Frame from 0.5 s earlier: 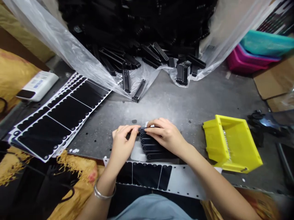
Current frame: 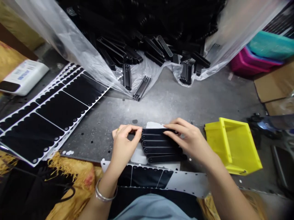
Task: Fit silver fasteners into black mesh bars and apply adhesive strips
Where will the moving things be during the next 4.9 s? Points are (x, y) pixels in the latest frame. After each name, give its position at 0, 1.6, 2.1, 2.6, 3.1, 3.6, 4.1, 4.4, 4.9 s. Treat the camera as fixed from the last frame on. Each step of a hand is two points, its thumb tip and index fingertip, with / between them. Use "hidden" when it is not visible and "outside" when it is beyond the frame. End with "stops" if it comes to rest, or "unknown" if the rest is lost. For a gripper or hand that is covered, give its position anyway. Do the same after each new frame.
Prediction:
bunch of black mesh bars: (162, 146) outside (15, 217) stops
black mesh bar: hidden hidden hidden hidden hidden hidden (192, 167) (193, 153) (191, 160)
left hand: (140, 129)/(141, 133) (47, 207)/(27, 195) unknown
right hand: (165, 132)/(160, 129) (162, 123)/(154, 122) (110, 55)/(113, 47) (153, 88)/(149, 72) (171, 156)/(159, 148) (184, 162)/(180, 156) (184, 165)/(180, 154) (183, 152)/(180, 146) (164, 162)/(156, 149)

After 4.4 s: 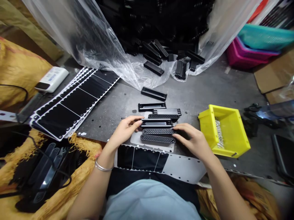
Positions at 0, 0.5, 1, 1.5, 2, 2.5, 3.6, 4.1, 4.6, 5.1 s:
black mesh bar: (164, 116) (164, 116) (164, 116) (164, 116) (164, 116) (160, 120) (160, 117) (161, 118) (156, 119) (156, 119)
black mesh bar: (158, 131) (158, 132) (157, 133) (157, 133) (157, 132) (159, 131) (160, 128) (152, 129) (156, 131) (156, 131)
black mesh bar: (158, 139) (158, 139) (158, 139) (158, 139) (156, 138) (159, 137) (160, 133) (153, 135) (156, 136) (156, 136)
black mesh bar: (183, 134) (181, 140) (179, 146) (158, 145) (157, 144) (159, 142) (160, 139) (153, 141) (156, 142) (156, 142)
pinch of silver fasteners: hidden hidden hidden hidden hidden hidden (215, 126) (155, 129) (159, 130) (158, 131)
left hand: (143, 122)/(144, 119) (144, 128)/(143, 120) (139, 132)/(142, 126) (145, 128)/(147, 121) (153, 147)/(153, 124) (156, 146)/(151, 114) (157, 144)/(155, 112) (157, 143)/(156, 115) (153, 131)/(157, 131) (138, 123)/(142, 119)
right hand: (174, 134)/(172, 130) (154, 137)/(148, 128) (171, 147)/(172, 135) (172, 147)/(169, 140) (170, 147)/(169, 138) (181, 125)/(169, 120) (212, 133)/(211, 134) (158, 136)/(150, 132) (171, 130)/(167, 126) (172, 120)/(169, 117)

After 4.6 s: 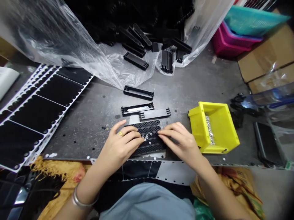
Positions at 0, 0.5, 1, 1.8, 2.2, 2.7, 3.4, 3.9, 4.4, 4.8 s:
left hand: (140, 141)/(145, 141) (122, 133)/(126, 128) (124, 138)/(129, 130) (125, 135)/(128, 134) (125, 135)/(128, 135) (125, 134)/(127, 134) (123, 137)/(128, 137) (138, 145)/(143, 142) (128, 145)/(133, 143) (130, 148)/(132, 145)
right hand: (160, 137)/(156, 134) (161, 125)/(158, 121) (160, 131)/(157, 124) (160, 132)/(156, 126) (157, 130)/(155, 125) (161, 126)/(158, 127) (159, 138)/(158, 132) (151, 140)/(151, 139) (165, 143)/(164, 136) (152, 145)/(152, 143)

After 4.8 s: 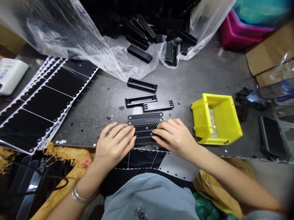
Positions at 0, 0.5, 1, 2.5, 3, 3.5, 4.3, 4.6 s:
left hand: (133, 136)/(136, 133) (134, 135)/(136, 133) (133, 135)/(136, 132) (131, 137)/(135, 136) (134, 144)/(136, 137) (133, 144)/(135, 137) (137, 146)/(142, 143) (132, 146)/(136, 145)
right hand: (155, 134)/(155, 132) (167, 140)/(167, 132) (161, 145)/(165, 136) (206, 125)/(203, 124) (220, 120)/(221, 119) (155, 146)/(148, 141) (169, 144)/(165, 140) (168, 147)/(166, 140)

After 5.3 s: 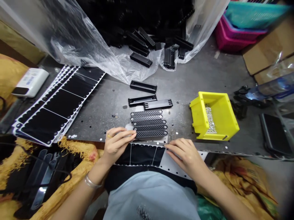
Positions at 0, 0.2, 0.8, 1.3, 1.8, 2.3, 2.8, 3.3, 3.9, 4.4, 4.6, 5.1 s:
white backing sheet with black strips: (155, 156) (156, 157) (155, 162) (157, 152) (155, 150) (152, 149) (152, 149) (162, 152) (168, 147) (163, 153) stops
black adhesive strip: hidden hidden hidden (157, 148) (147, 143) (137, 138) (148, 135) stops
black adhesive strip: hidden hidden hidden hidden hidden hidden hidden hidden (155, 153) (137, 131) (138, 131) (148, 130)
left hand: (131, 137)/(137, 136) (133, 139)/(138, 137) (139, 147)/(142, 142) (154, 150)/(156, 152) (154, 145)/(157, 141) (130, 136)/(133, 136) (132, 134)/(132, 138) (154, 150)/(158, 142) (153, 145)/(156, 143) (130, 130)/(133, 131) (133, 129)/(134, 132) (133, 129)/(133, 132)
right hand: (169, 151)/(166, 147) (171, 153)/(167, 152) (171, 156)/(165, 157) (164, 152)/(160, 147) (191, 153)/(194, 145) (142, 139)/(138, 136) (163, 134)/(160, 133) (180, 147)/(175, 147) (200, 160)/(199, 152) (140, 133)/(137, 132) (140, 134)/(137, 132) (163, 129)/(157, 127)

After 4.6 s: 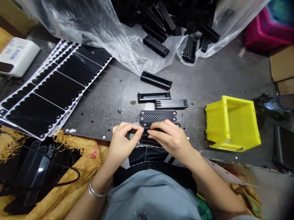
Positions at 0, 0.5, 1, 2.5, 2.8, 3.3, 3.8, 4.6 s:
white backing sheet with black strips: (168, 156) (168, 156) (174, 156) (166, 155) (166, 155) (166, 155) (166, 155) (182, 163)
black adhesive strip: (146, 131) (157, 131) stops
black adhesive strip: hidden hidden hidden (146, 126) (155, 125) (157, 124) (159, 124) (163, 124)
left hand: (141, 129)/(142, 132) (141, 129)/(140, 132) (169, 155)/(172, 157) (141, 124)/(142, 127) (140, 123)/(142, 127) (142, 123)/(140, 128) (142, 123)/(140, 127) (169, 157)/(172, 154)
right hand: (151, 137)/(147, 134) (178, 134)/(170, 131) (197, 155)/(191, 151) (148, 130)/(147, 129) (171, 130)/(166, 126) (176, 128)/(171, 125) (180, 123)/(176, 125) (209, 156)/(203, 155)

